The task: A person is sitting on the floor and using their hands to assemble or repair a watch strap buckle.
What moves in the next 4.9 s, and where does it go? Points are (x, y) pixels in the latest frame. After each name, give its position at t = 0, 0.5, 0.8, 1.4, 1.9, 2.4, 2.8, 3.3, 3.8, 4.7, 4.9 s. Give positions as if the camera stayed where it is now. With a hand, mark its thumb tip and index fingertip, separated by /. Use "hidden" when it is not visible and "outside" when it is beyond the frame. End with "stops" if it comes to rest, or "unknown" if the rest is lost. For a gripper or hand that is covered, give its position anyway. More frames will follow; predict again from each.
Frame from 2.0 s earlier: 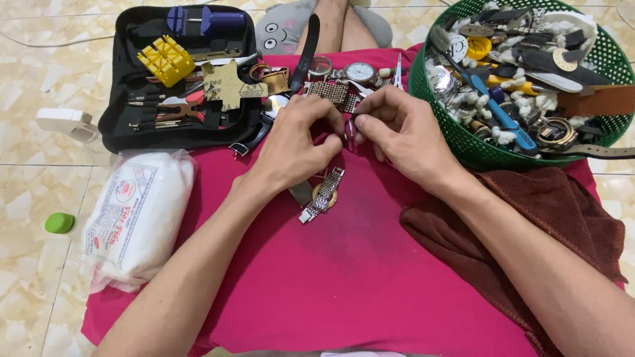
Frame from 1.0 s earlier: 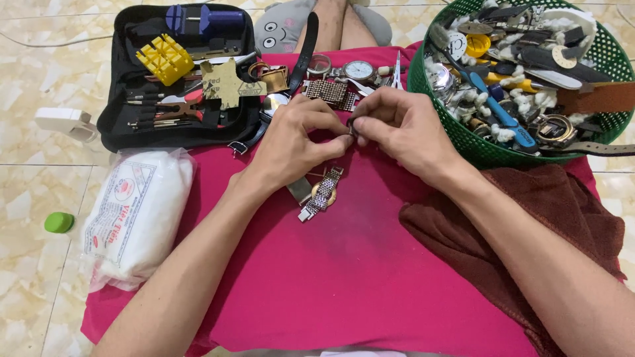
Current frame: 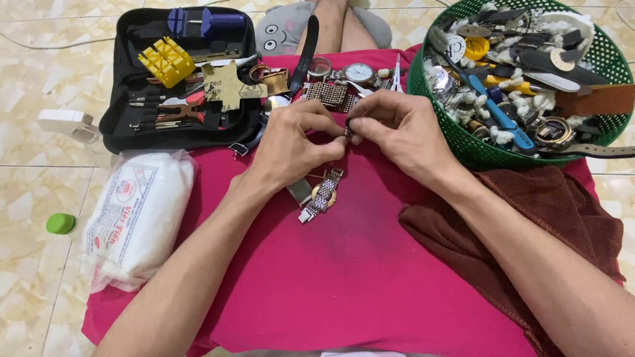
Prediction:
right hand: (358, 125)/(348, 114) (356, 128)/(348, 115) (355, 128)/(347, 119) (356, 122)/(345, 113) (358, 120)/(344, 113) (359, 122)/(350, 115) (363, 120)/(353, 112) (356, 126)/(355, 113) (356, 124)/(359, 111) (360, 125)/(365, 113) (357, 128)/(364, 114)

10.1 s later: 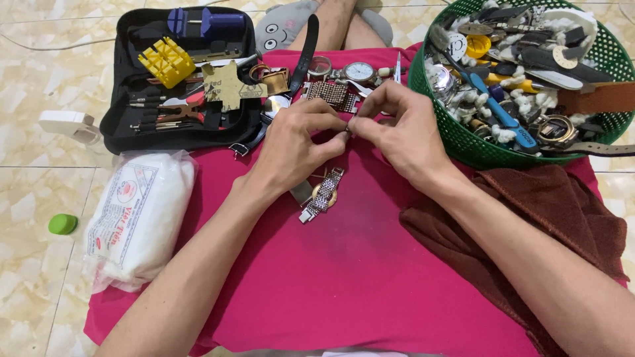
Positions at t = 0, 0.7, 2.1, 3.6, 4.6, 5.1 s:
left hand: (347, 136)/(348, 133) (348, 135)/(348, 133) (337, 117)/(340, 110) (338, 126)/(349, 120) stops
right hand: (355, 123)/(362, 112) (358, 117)/(365, 108) (369, 117)/(356, 104) (362, 130)/(352, 123) (370, 121)/(358, 113) (365, 122)/(355, 114)

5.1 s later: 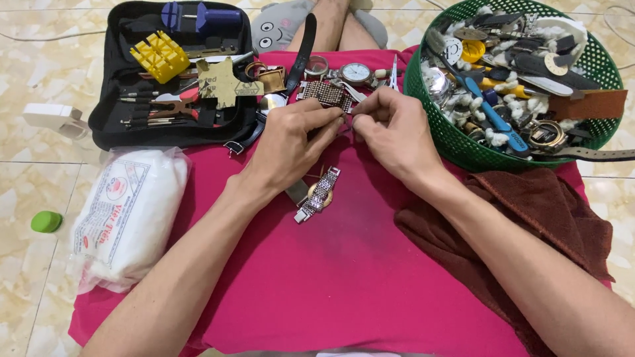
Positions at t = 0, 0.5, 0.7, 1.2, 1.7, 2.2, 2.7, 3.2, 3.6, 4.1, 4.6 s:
left hand: (335, 120)/(348, 115) (336, 119)/(348, 116) (337, 121)/(349, 116) (339, 123)/(349, 119) (335, 119)/(345, 114) (339, 126)/(348, 117) (338, 130)/(347, 122) (340, 136)/(347, 129) (343, 131)/(347, 129) (342, 132)/(345, 133) (342, 140)/(346, 142)

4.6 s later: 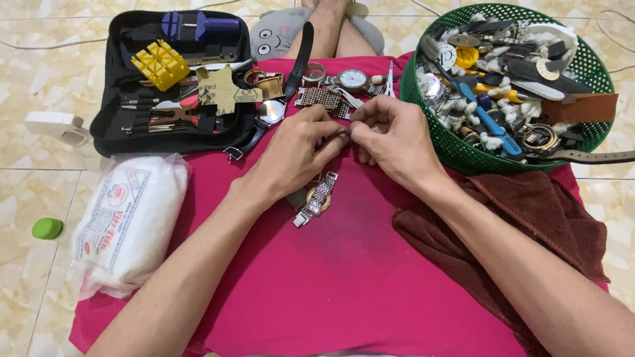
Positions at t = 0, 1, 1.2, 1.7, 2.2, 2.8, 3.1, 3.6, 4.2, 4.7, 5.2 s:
left hand: (340, 142)/(344, 144) (343, 148)/(346, 149) (343, 147)/(346, 149) (344, 148)/(345, 152) (344, 148)/(346, 151) (346, 141)/(331, 113) (346, 145)/(343, 129) (337, 129)/(347, 121) (334, 123)/(343, 120) (336, 124)/(338, 123) (336, 123)/(337, 124)
right hand: (353, 130)/(351, 126) (352, 138)/(353, 134) (353, 137)/(353, 133) (352, 136)/(353, 131) (355, 136)/(355, 132) (360, 126)/(354, 119) (360, 127)/(354, 121) (364, 123)/(354, 114) (355, 127)/(349, 121) stops

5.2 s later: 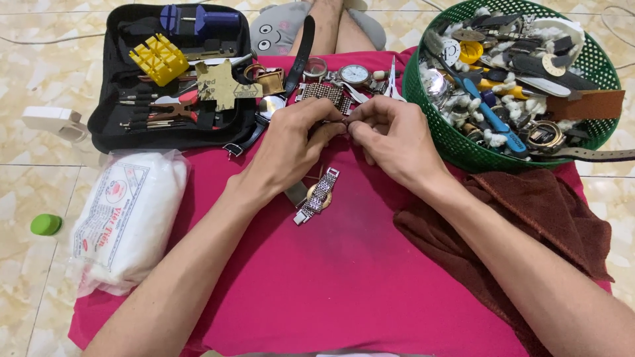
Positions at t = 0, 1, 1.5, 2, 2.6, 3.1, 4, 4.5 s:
silver watch strap buckle: (343, 124) (329, 125) (334, 128) (338, 134) stops
left hand: (339, 123)/(339, 124) (320, 111)/(321, 107) (317, 133)/(327, 109) (332, 146)/(332, 118) (333, 141)/(325, 130) stops
right hand: (357, 130)/(349, 123) (360, 121)/(352, 114) (359, 122)/(350, 113) (358, 125)/(351, 114) (359, 134)/(356, 127) (346, 150)/(352, 146) (343, 144)/(351, 141) (343, 142)/(354, 140)

